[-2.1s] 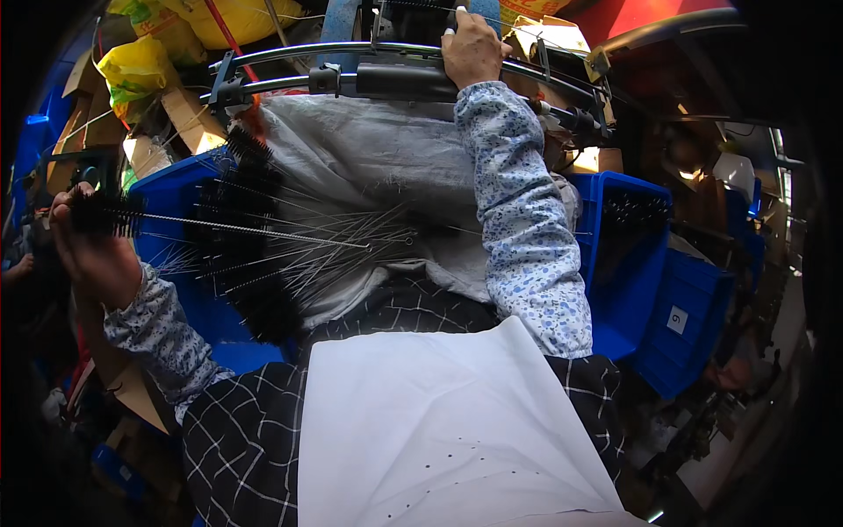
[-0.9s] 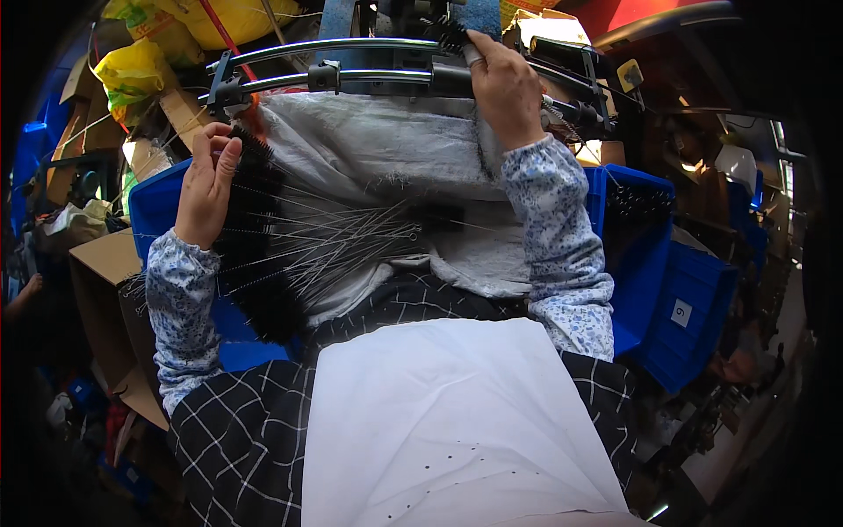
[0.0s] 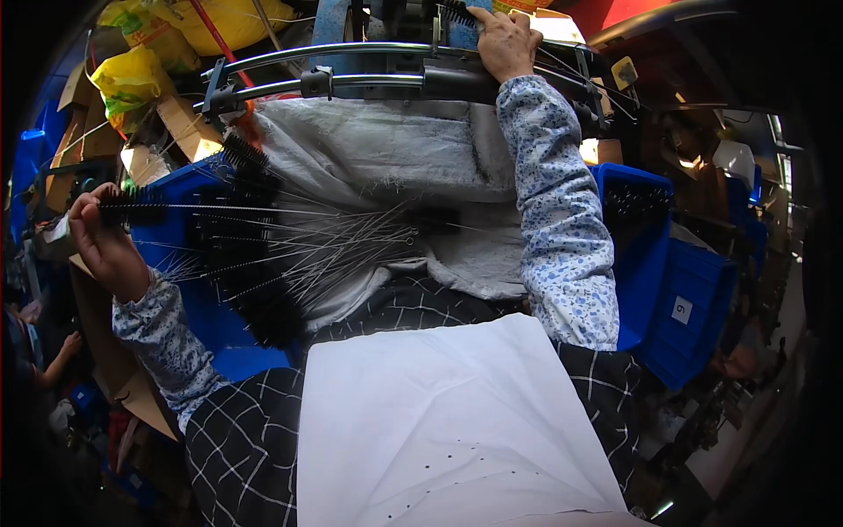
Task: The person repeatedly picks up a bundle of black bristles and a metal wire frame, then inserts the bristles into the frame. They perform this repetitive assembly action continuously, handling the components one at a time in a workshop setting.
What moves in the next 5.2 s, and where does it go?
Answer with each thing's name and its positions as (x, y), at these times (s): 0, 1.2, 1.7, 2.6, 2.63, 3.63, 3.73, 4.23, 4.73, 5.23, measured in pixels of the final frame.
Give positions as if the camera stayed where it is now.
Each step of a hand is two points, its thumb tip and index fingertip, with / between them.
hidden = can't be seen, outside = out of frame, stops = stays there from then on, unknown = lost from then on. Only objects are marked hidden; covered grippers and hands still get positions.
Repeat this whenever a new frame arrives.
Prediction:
black bottle brush with wire handle: (461, 13) (404, 5) (474, 11) hidden hidden hidden hidden hidden hidden hidden
black bottle brush with wire handle: (138, 206) (111, 213) (120, 195) (465, 27) (471, 23) (469, 15) (464, 14) (425, 6) (417, 4) (481, 13)
black bottle brush with wire handle: hidden hidden hidden (243, 155) (243, 155) (80, 224) (85, 221) (75, 237) (106, 204) (197, 140)
left hand: (88, 212)/(96, 193) (54, 227)/(57, 207) (78, 212)/(74, 193) (226, 157)/(221, 152) (223, 164)/(219, 159) (62, 222)/(53, 214) (69, 219)/(55, 213) (43, 258)/(42, 233) (74, 210)/(69, 195) (137, 131)/(151, 114)
right hand: (476, 27)/(475, 10) (431, 22)/(444, 5) (507, 35)/(516, 22) (487, 48)/(487, 36) (489, 42)/(490, 29) (501, 39)/(517, 19) (498, 42)/(511, 22) (463, 31)/(475, 11) (456, 29)/(467, 10) (535, 29)/(538, 25)

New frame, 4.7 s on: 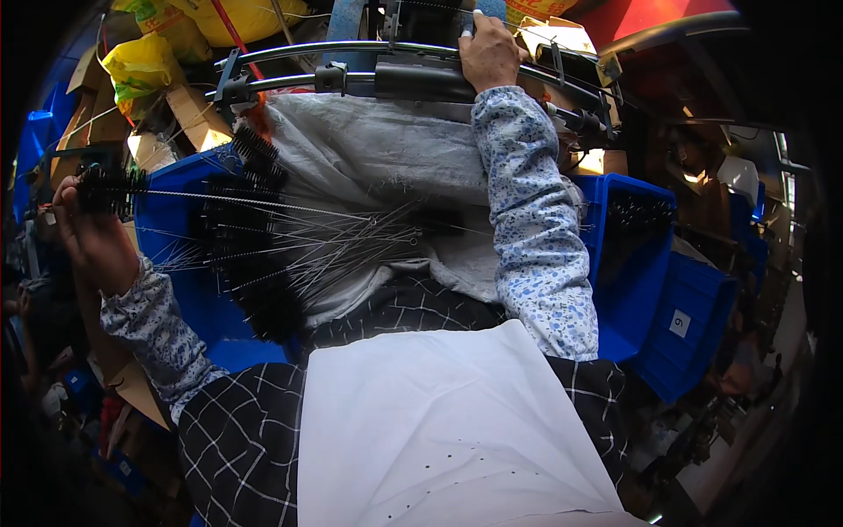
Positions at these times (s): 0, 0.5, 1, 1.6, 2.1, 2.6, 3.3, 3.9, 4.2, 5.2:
black bottle brush with wire handle: (429, 5) (492, 17) hidden hidden hidden hidden hidden hidden hidden hidden
black bottle brush with wire handle: (115, 190) (210, 130) (365, 157) (476, 18) (480, 13) (456, 10) (416, 1) (493, 14) (489, 101) hidden
black bottle brush with wire handle: hidden hidden hidden (257, 154) (110, 163) (96, 186) (115, 168) (182, 131) (247, 122) (473, 20)
left hand: (82, 195)/(76, 180) (149, 119)/(163, 102) (318, 141)/(325, 134) (231, 160)/(228, 161) (80, 175)/(84, 164) (78, 195)/(60, 183) (70, 178)/(73, 159) (128, 128)/(135, 111) (188, 103)/(205, 86) (159, 170)/(166, 170)
right hand: (468, 31)/(479, 13) (545, 35)/(548, 30) (405, 167)/(395, 151) (493, 32)/(492, 19) (513, 31)/(518, 9) (491, 39)/(506, 20) (444, 23)/(455, 5) (540, 35)/(544, 29) (563, 124)/(551, 104) (492, 33)/(493, 19)

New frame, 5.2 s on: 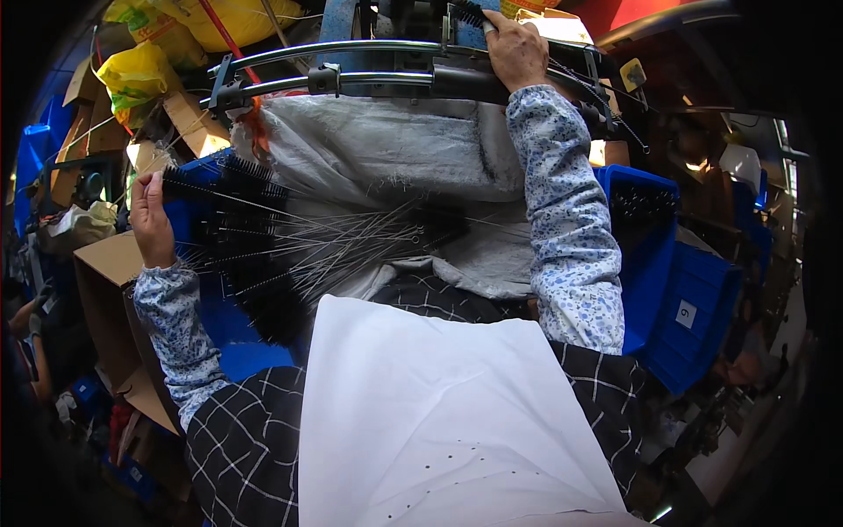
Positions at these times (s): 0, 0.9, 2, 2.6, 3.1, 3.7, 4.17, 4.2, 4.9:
black bottle brush with wire handle: (468, 13) (450, 3) (482, 7) hidden hidden hidden hidden hidden hidden
black bottle brush with wire handle: (191, 184) (95, 217) (135, 182) (305, 113) (478, 14) (473, 3) (479, 6) (475, 6) (419, 2)
black bottle brush with wire handle: hidden hidden hidden hidden (248, 170) (253, 166) (169, 157) (163, 157) (75, 225)
left hand: (155, 179)/(163, 178) (69, 224)/(58, 210) (90, 195)/(91, 174) (254, 100)/(270, 89) (223, 162)/(219, 158) (228, 160)/(224, 161) (131, 149)/(136, 142) (123, 152)/(128, 144) (57, 232)/(41, 226)
right hand: (487, 26)/(488, 12) (485, 30)/(497, 10) (522, 27)/(527, 17) (512, 140)/(493, 115) (495, 26)/(496, 14) (496, 20)/outside (516, 39)/(528, 20) (511, 38)/(523, 19) (457, 26)/(468, 7)

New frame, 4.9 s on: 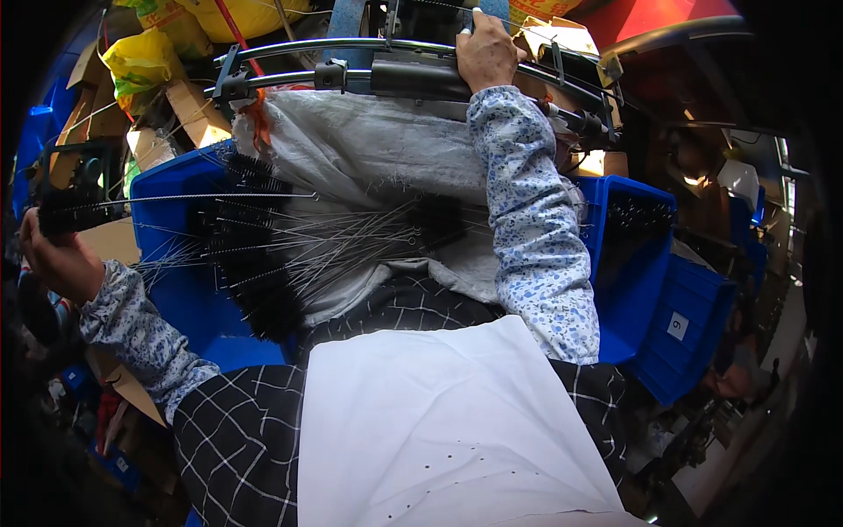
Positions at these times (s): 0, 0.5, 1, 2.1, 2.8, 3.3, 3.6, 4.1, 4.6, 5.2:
black bottle brush with wire handle: (428, 4) (462, 8) (511, 31) hidden hidden hidden hidden hidden hidden hidden
black bottle brush with wire handle: (72, 211) (106, 167) (242, 112) (479, 19) (485, 11) (437, 5) (420, 2) (483, 10) (434, 169) hidden
black bottle brush with wire handle: hidden hidden hidden (259, 191) (69, 202) (53, 222) (77, 187) (123, 147) (314, 105) (479, 17)
left hand: (53, 217)/(38, 210) (66, 169)/(67, 152) (182, 103)/(204, 81) (234, 181)/(229, 184) (40, 211)/(38, 204) (47, 224)/(33, 220) (62, 186)/(46, 180) (85, 148)/(88, 135) (255, 88)/(271, 77) (235, 150)/(234, 153)
right hand: (464, 30)/(477, 12) (495, 37)/(508, 18) (571, 64)/(565, 56) (499, 34)/(501, 21) (513, 41)/(530, 22) (474, 31)/(485, 13) (447, 22)/(456, 6) (529, 32)/(536, 22) (511, 125)/(498, 105) (495, 29)/(498, 15)

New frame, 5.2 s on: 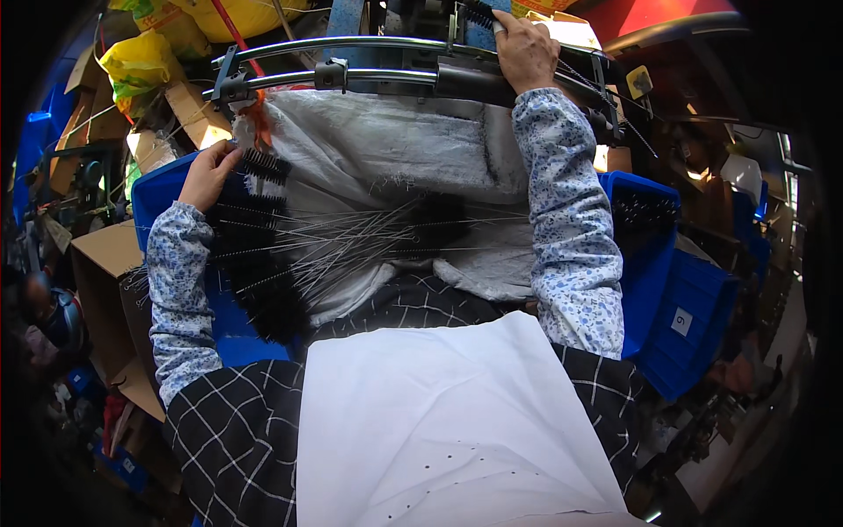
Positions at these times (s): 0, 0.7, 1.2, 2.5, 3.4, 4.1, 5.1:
black bottle brush with wire handle: (265, 165) (122, 167) (145, 160) (193, 122) (479, 13) (468, 9) (435, 5)
black bottle brush with wire handle: hidden hidden hidden hidden (251, 215) (224, 213) (86, 246)
left hand: (238, 151)/(236, 154) (75, 176)/(84, 161) (90, 164)/(102, 145) (132, 125)/(144, 106) (229, 225)/(222, 222) (190, 197)/(192, 205) (48, 252)/(54, 243)
right hand: (496, 26)/(498, 12) (500, 20)/(487, 5) (506, 38)/(521, 19) (539, 23)/(543, 20) (493, 28)/(498, 14) (493, 21)/(484, 5) (474, 26)/(487, 9)

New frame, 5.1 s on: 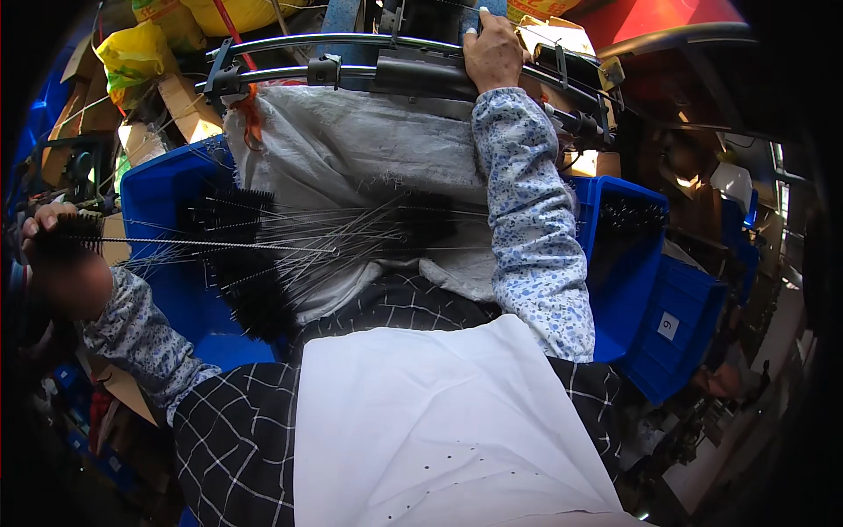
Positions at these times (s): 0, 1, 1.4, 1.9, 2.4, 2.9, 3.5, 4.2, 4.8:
black bottle brush with wire handle: (432, 4) (484, 10) hidden hidden hidden hidden hidden hidden hidden
black bottle brush with wire handle: (72, 237) (170, 132) (342, 117) (477, 17) (471, 16) (472, 9) (428, 1) (476, 9) hidden
black bottle brush with wire handle: hidden hidden hidden (248, 202) (211, 173) (135, 176) (48, 235) (103, 157) (346, 108)
left hand: (35, 243)/(41, 233) (105, 140)/(117, 114) (267, 96)/(291, 91) (220, 197)/(219, 202) (182, 164)/(187, 167) (107, 175)/(112, 168) (47, 241)/(26, 242) (85, 161)/(71, 153) (275, 91)/(297, 79)
right hand: (470, 27)/(483, 10) (542, 33)/(543, 29) (430, 154)/(414, 133) (494, 30)/(498, 18) (495, 29)/(492, 13) (502, 40)/(518, 22) (462, 26)/(473, 10) (511, 32)/(521, 22) (449, 156)/(440, 127)

